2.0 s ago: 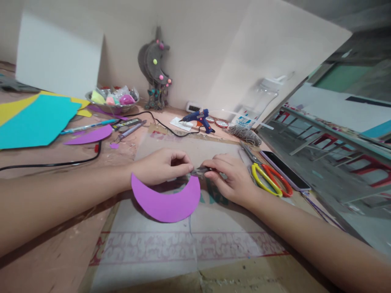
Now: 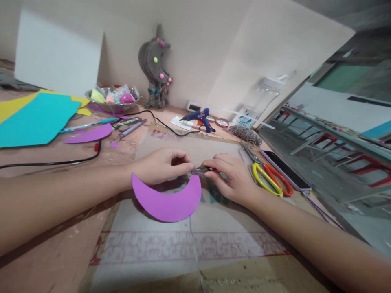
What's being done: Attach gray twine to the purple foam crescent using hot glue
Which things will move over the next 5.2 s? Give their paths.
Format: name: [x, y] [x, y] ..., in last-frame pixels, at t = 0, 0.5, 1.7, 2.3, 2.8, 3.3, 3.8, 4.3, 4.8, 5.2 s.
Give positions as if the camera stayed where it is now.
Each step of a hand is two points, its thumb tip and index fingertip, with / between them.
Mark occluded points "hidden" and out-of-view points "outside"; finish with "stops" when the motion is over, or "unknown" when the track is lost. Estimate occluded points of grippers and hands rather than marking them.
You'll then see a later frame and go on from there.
purple foam crescent: [168, 208] [168, 208] [168, 207] [168, 207] [169, 206] [170, 198] [172, 198] [170, 199] [170, 202] [169, 205]
small metal snips: [207, 170] [207, 170] [207, 170] [208, 171] [209, 168] [217, 173] [216, 174] [215, 176] [212, 179] [212, 180]
gray twine strand: [194, 173] [195, 173] [195, 172] [195, 171] [194, 170] [195, 162] [197, 162] [197, 163] [194, 165] [194, 168]
left hand: [194, 168]/[191, 174] [194, 168]/[191, 174] [195, 167]/[191, 174] [194, 167]/[190, 173] [194, 166]/[190, 173] [193, 158]/[189, 164] [193, 161]/[200, 158] [196, 161]/[193, 165] [193, 161]/[190, 169] [193, 164]/[189, 170]
right hand: [205, 173]/[202, 168] [205, 174]/[202, 168] [205, 173]/[202, 168] [205, 173]/[202, 169] [205, 171]/[203, 166] [201, 174]/[206, 174] [198, 173]/[202, 181] [198, 176]/[202, 183] [198, 179]/[200, 185] [197, 181]/[199, 186]

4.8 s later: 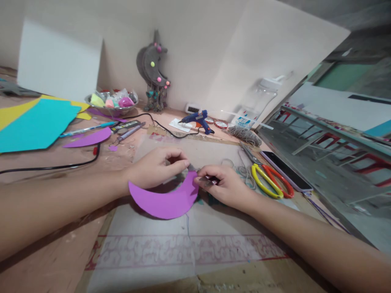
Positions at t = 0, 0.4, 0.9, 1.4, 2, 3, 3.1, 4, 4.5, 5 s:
purple foam crescent: [167, 205] [167, 208] [166, 211] [167, 209] [169, 212] [168, 215] [169, 215] [166, 215] [166, 216] [168, 213]
small metal snips: [210, 181] [209, 182] [209, 181] [205, 165] [201, 168] [201, 171] [201, 171] [202, 172] [201, 171] [204, 170]
right hand: [195, 182]/[197, 187] [195, 183]/[197, 188] [194, 182]/[197, 188] [206, 168]/[198, 161] [201, 171]/[197, 166] [201, 172]/[197, 167] [202, 172]/[197, 166] [201, 175]/[195, 168] [200, 175]/[195, 169] [202, 172]/[197, 167]

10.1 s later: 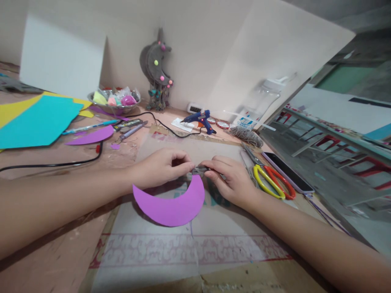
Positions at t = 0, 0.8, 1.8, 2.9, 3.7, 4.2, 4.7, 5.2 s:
purple foam crescent: [171, 212] [172, 213] [172, 212] [172, 214] [172, 210] [171, 213] [173, 205] [174, 200]
small metal snips: [207, 169] [207, 171] [207, 170] [206, 170] [208, 168] [207, 171] [222, 171] [216, 176]
gray twine strand: [195, 172] [196, 172] [196, 172] [195, 173] [195, 170] [196, 172] [195, 164] [199, 161]
left hand: [195, 166]/[188, 175] [195, 166]/[189, 176] [195, 166]/[189, 176] [195, 167]/[189, 176] [195, 164]/[188, 173] [195, 166]/[189, 174] [192, 159]/[188, 168] [196, 161]/[194, 166]
right hand: [205, 173]/[199, 167] [205, 174]/[199, 168] [205, 174]/[199, 167] [204, 174]/[199, 167] [206, 171]/[199, 167] [205, 173]/[198, 169] [207, 172]/[209, 170] [200, 175]/[205, 184]

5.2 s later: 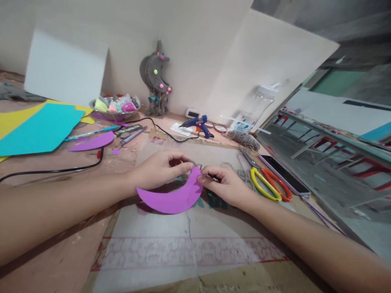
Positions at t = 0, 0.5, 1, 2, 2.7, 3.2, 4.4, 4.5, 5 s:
purple foam crescent: [173, 203] [173, 203] [174, 208] [183, 217] [188, 222] [174, 210] [170, 217] stops
small metal snips: [213, 179] [213, 179] [212, 179] [213, 179] [214, 180] [214, 181] [214, 176] [208, 175] [203, 175]
gray twine strand: [196, 164] [195, 165] [193, 167] [194, 169] [195, 174] [196, 171] [194, 175] stops
left hand: [193, 165]/[192, 169] [193, 165]/[192, 168] [191, 163]/[181, 175] [190, 171]/[191, 173] [191, 178]/[192, 180] [194, 172]/[190, 177] [193, 172]/[187, 181] stops
right hand: [197, 178]/[203, 187] [197, 179]/[203, 188] [197, 181]/[202, 189] [198, 178]/[201, 187] [198, 180]/[199, 186] [198, 183]/[200, 187] [204, 182]/[202, 176] [206, 178]/[200, 171] [204, 178]/[199, 172]

